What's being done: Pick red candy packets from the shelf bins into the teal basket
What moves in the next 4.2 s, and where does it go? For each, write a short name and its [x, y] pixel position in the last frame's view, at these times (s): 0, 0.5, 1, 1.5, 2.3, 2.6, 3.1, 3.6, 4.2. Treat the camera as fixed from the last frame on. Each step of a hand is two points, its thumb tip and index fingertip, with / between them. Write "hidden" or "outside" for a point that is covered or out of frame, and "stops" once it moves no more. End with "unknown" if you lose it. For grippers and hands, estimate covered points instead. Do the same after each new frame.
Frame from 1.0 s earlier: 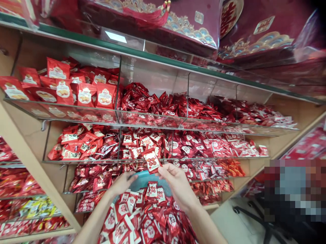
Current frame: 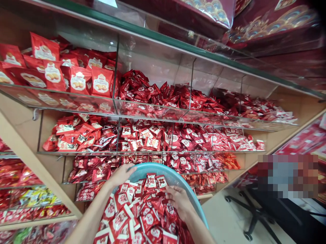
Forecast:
teal plastic basket: [152, 209] [148, 211] [149, 207] [151, 201] [148, 206] [148, 207] [153, 209] stops
red and white candy packet: hidden hidden hidden hidden hidden [139, 129] [165, 177] [172, 182] [161, 181]
right hand: [165, 185]/[168, 190] [170, 185]/[172, 190] [170, 191]/[172, 195] [161, 149]/[159, 150] [141, 134]/[146, 129] [138, 132]/[140, 124] [164, 181]/[168, 172] [171, 190]/[176, 173] [161, 187]/[161, 172]

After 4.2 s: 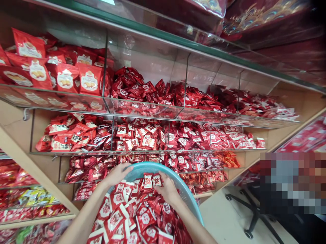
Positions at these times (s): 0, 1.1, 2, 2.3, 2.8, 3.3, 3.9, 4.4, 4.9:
teal plastic basket: [147, 208] [147, 206] [144, 203] [144, 203] [147, 208] [147, 209] [147, 211] [148, 210] [148, 203]
red and white candy packet: hidden hidden hidden hidden hidden [146, 174] [145, 181] [146, 180] [146, 184]
right hand: [158, 186]/[158, 171] [174, 199]/[168, 203] [124, 133]/[129, 138] [123, 134]/[127, 137] [125, 123]/[126, 128] [156, 181]/[157, 189] [141, 184]/[145, 191] [139, 181]/[142, 191] [152, 165]/[154, 172]

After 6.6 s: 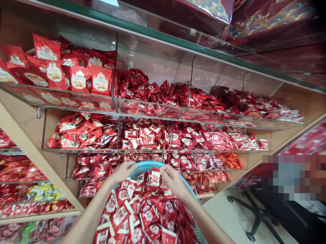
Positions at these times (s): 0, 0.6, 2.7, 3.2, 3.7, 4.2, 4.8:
teal plastic basket: [151, 207] hidden [146, 195] [148, 197] [152, 202] [152, 205] [150, 206]
red and white candy packet: [155, 178] [150, 176] [148, 179] stops
red and white candy packet: hidden hidden hidden hidden [163, 175] [169, 191] [173, 190]
right hand: [160, 170]/[162, 174] [154, 167]/[153, 170] unknown

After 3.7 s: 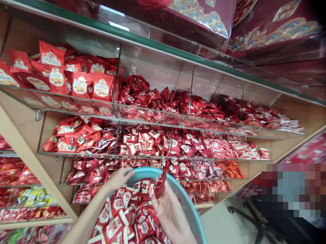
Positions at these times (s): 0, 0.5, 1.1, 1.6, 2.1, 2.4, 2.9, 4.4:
red and white candy packet: [160, 184] [166, 201] [171, 201] [169, 193] [174, 191] hidden hidden hidden
right hand: [165, 183]/[163, 178] [170, 189]/[160, 188] [174, 207]/[173, 203] [169, 195]/[170, 190] [174, 189]/[173, 188] [160, 184]/[166, 183] [160, 180]/[161, 179] [146, 146]/[144, 148]

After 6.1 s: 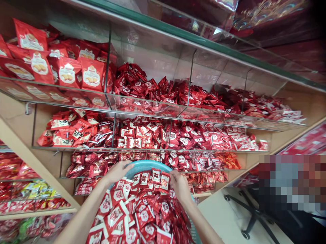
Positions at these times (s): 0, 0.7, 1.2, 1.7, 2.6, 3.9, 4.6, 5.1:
red and white candy packet: [165, 181] [168, 187] [168, 188] hidden hidden hidden hidden hidden
red and white candy packet: hidden hidden hidden hidden hidden hidden [151, 170] [144, 178]
right hand: [171, 174]/[169, 177] [171, 182]/[169, 182] [170, 193]/[165, 182] [167, 200]/[164, 184] [165, 199]/[164, 182] [137, 147]/[134, 138] [152, 168]/[150, 167] [146, 173]/[147, 169]

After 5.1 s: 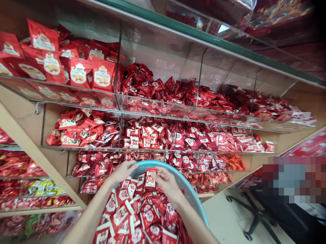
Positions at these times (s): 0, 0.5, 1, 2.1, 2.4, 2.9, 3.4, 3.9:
red and white candy packet: [151, 178] [142, 175] hidden [150, 179] [150, 179] [150, 179] hidden hidden
red and white candy packet: hidden hidden hidden hidden [160, 164] [159, 178] hidden hidden
right hand: [153, 173]/[153, 169] [141, 176]/[139, 174] [141, 174]/[140, 168] [177, 133]/[175, 134] [172, 163]/[169, 161] [163, 178]/[159, 178] [151, 183]/[146, 179] [155, 215]/[146, 210]

